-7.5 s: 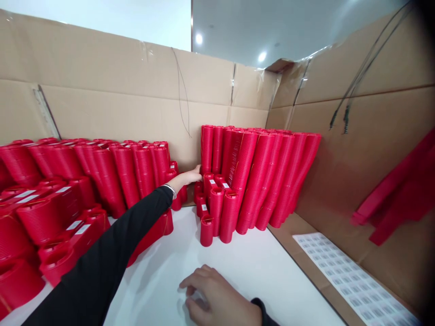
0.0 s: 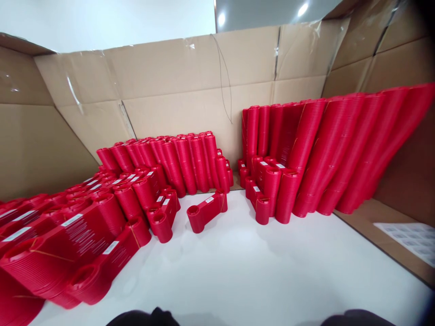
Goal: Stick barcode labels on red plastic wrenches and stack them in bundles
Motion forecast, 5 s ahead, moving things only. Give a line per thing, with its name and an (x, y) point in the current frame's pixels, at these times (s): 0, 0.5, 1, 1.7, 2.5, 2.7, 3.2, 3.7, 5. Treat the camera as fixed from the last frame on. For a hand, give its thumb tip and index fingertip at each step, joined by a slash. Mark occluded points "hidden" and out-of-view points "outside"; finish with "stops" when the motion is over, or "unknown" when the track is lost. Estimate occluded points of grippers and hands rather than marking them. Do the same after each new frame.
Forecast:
short bundle of red plastic wrenches: (207, 211) (208, 210) (213, 212) (220, 214) (217, 213) (216, 213) (214, 214) stops
rubber-banded bundle of red plastic wrenches: (210, 146) (210, 146) (210, 146) (209, 147) (227, 140) (234, 154) (238, 207) (242, 227) (240, 227)

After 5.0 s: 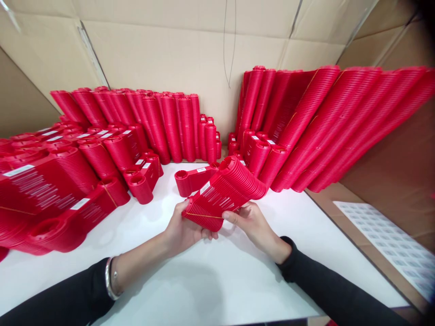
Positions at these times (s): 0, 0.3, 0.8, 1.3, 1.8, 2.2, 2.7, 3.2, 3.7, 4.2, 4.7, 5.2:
right hand: (224, 215)/(218, 208) (237, 203)/(233, 188) (238, 203)/(234, 189) (233, 204)/(230, 190) (233, 204)/(231, 192) (233, 203)/(232, 189) (232, 205)/(232, 189) (232, 206)/(231, 189) (229, 210)/(230, 195) (230, 210)/(230, 194) (227, 211)/(227, 202) (229, 209)/(227, 197)

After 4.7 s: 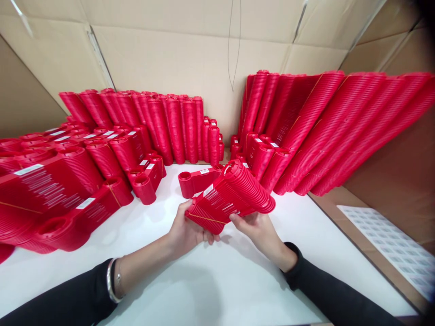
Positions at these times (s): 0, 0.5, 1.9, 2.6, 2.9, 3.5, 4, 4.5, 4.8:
rubber-banded bundle of red plastic wrenches: (228, 197) (228, 198) (231, 201) (227, 205) (228, 200) (233, 203) (234, 205) (178, 144) (171, 157)
left hand: (197, 199)/(221, 216) (197, 200)/(222, 218) (200, 203)/(225, 222) (208, 216)/(217, 208) (215, 224)/(209, 194) (216, 227)/(214, 196) (216, 227)/(215, 197) (157, 143)/(176, 152) (158, 147)/(173, 156)
right hand: (231, 213)/(231, 204) (234, 211)/(231, 199) (242, 203)/(238, 194) (232, 208)/(230, 199) (230, 217)/(225, 207) (238, 201)/(235, 191) (228, 211)/(224, 199) (235, 206)/(226, 203) (232, 206)/(227, 210)

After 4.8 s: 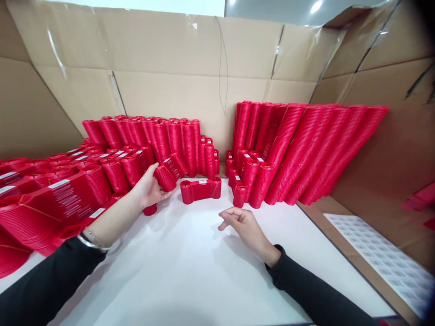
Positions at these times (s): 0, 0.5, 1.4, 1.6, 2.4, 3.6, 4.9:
short bundle of red plastic wrenches: (200, 190) (200, 190) (200, 190) (200, 190) (202, 203) (209, 225) (201, 220)
rubber-banded bundle of red plastic wrenches: (171, 172) (177, 187) (178, 186) (174, 186) (162, 186) stops
left hand: (161, 164)/(173, 171) (172, 180)/(174, 183) (195, 173)/(196, 172) unknown
right hand: (222, 213)/(219, 218) (225, 210)/(222, 219) (222, 215)/(223, 225) (221, 217)/(222, 227) (230, 207)/(226, 207) (238, 202)/(239, 213) (232, 216)/(228, 200)

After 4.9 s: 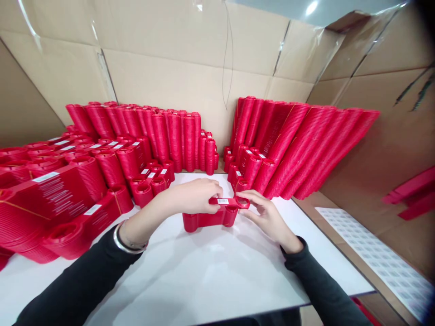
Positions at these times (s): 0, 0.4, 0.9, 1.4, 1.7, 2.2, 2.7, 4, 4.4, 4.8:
single labeled red plastic wrench: (226, 201) (277, 219) (271, 229) stops
mostly used barcode label sheet: (370, 253) (370, 253) (402, 282) (365, 277) (333, 273) (254, 290) (208, 308) (192, 290) (194, 284) (205, 265)
left hand: (219, 208)/(217, 207) (217, 211)/(216, 200) (212, 215)/(209, 211) (236, 211)/(236, 208) (261, 238)/(267, 214) (221, 288)/(219, 287) (246, 308)/(231, 286) (250, 287)/(234, 275) (242, 272)/(228, 274) (217, 258)/(202, 255)
right hand: (239, 210)/(235, 195) (293, 231)/(291, 218) (344, 246)/(356, 238) unknown

